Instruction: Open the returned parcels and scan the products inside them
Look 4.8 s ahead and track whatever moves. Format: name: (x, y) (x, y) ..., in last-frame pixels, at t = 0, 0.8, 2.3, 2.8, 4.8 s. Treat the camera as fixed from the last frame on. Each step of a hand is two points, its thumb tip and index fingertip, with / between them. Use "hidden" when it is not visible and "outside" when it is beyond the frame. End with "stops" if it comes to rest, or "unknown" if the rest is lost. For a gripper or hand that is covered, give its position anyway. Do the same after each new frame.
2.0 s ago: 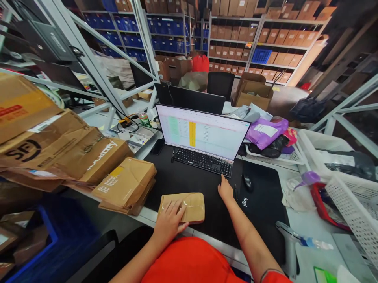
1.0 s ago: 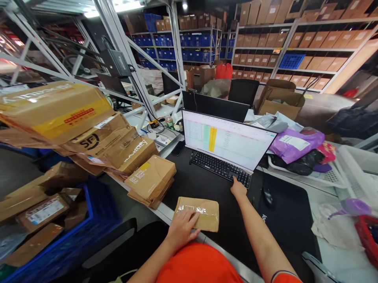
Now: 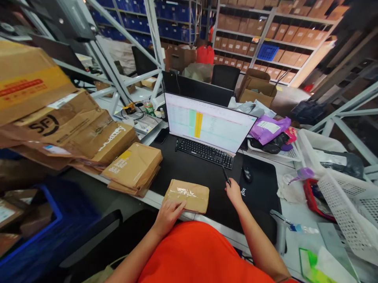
small brown cardboard parcel: (188, 196) (177, 203) (183, 205) (182, 208) (188, 205)
thin black knife: (227, 177) (172, 189) (240, 189) stops
left hand: (182, 210)/(187, 203) (176, 214)/(181, 208) (186, 215)/(184, 207) (181, 221)/(180, 222) (188, 221)/(184, 213)
right hand: (228, 184)/(226, 178) (181, 190)/(182, 189) (192, 197)/(185, 190) (188, 203)/(192, 184) (176, 187)/(179, 185)

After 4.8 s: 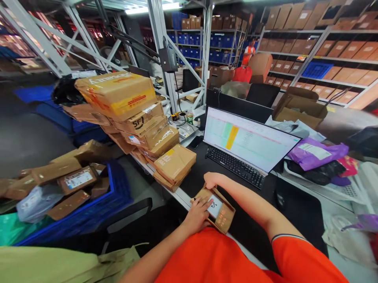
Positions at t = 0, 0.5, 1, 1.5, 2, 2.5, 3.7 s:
small brown cardboard parcel: (215, 210) (215, 205) (217, 202) (215, 202) (217, 202) (215, 203) (214, 193)
white and pink product box: (214, 207) (214, 207) (214, 207) (214, 207) (214, 207) (218, 207) (283, 219)
left hand: (212, 226)/(209, 217) (209, 227)/(207, 221) (211, 220)/(213, 206) (200, 202)/(196, 184) (203, 203)/(196, 184) (206, 220)/(210, 210) (207, 204)/(208, 200)
right hand: (205, 190)/(208, 188) (210, 192)/(209, 190) (221, 183)/(219, 173) (232, 201)/(228, 203) (239, 216)/(236, 217) (227, 218)/(227, 202) (284, 215)/(296, 205)

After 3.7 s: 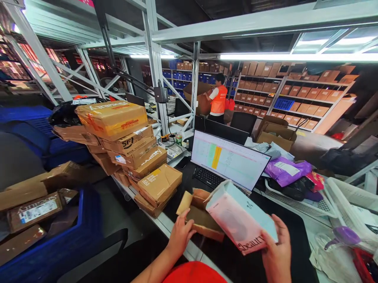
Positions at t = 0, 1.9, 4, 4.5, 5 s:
small brown cardboard parcel: (200, 215) (185, 200) stops
white and pink product box: (241, 218) (215, 202) outside hidden hidden
left hand: (192, 228)/(192, 223) (209, 215)/(195, 200) outside unknown
right hand: (260, 228)/(271, 218) (267, 262)/(266, 261) unknown

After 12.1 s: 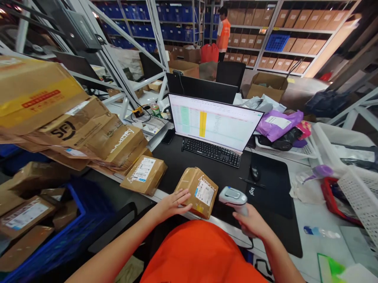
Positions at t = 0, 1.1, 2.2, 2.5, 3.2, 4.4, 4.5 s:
yellow-taped cardboard parcel: (197, 192) (202, 199) (202, 194) (203, 197) (206, 197) (202, 188) (201, 187)
thin black knife: (252, 183) (252, 183) (252, 183) (252, 183) (252, 183) (197, 186) (195, 186)
grey barcode scanner: (236, 204) (280, 212) stops
left hand: (180, 204)/(191, 208) (182, 208)/(192, 182) (193, 207)/(202, 193) (198, 202)/(197, 191) (202, 199)/(199, 184) (190, 189)/(178, 182) (190, 188)/(179, 182)
right hand: (234, 213)/(233, 208) (275, 208)/(292, 204) (252, 174)/(254, 169) (251, 174)/(253, 168) (257, 178)/(263, 174) (210, 195)/(201, 188) (208, 193)/(197, 186)

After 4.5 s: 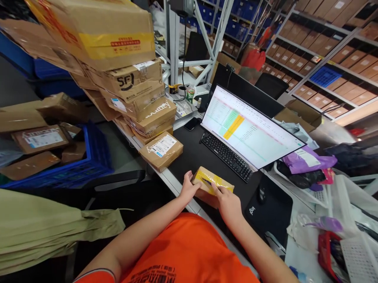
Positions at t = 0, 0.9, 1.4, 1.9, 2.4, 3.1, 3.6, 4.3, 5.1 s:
yellow-taped cardboard parcel: (213, 186) (214, 190) (211, 192) (209, 192) (209, 192) (212, 195) (208, 196) (206, 191) (209, 194)
thin black knife: (210, 183) (253, 210) (233, 190) (233, 189) (234, 188) (236, 192) (235, 195) (236, 210) (233, 216)
left hand: (203, 183)/(192, 171) (209, 188)/(215, 178) (206, 192)/(211, 180) (203, 186)/(208, 182) (207, 183)/(206, 181) (222, 188)/(216, 189) (220, 181)/(216, 180) (193, 196)/(208, 187) (196, 198)/(208, 197)
right hand: (221, 196)/(212, 184) (250, 214)/(251, 207) (221, 198)/(229, 185) unknown

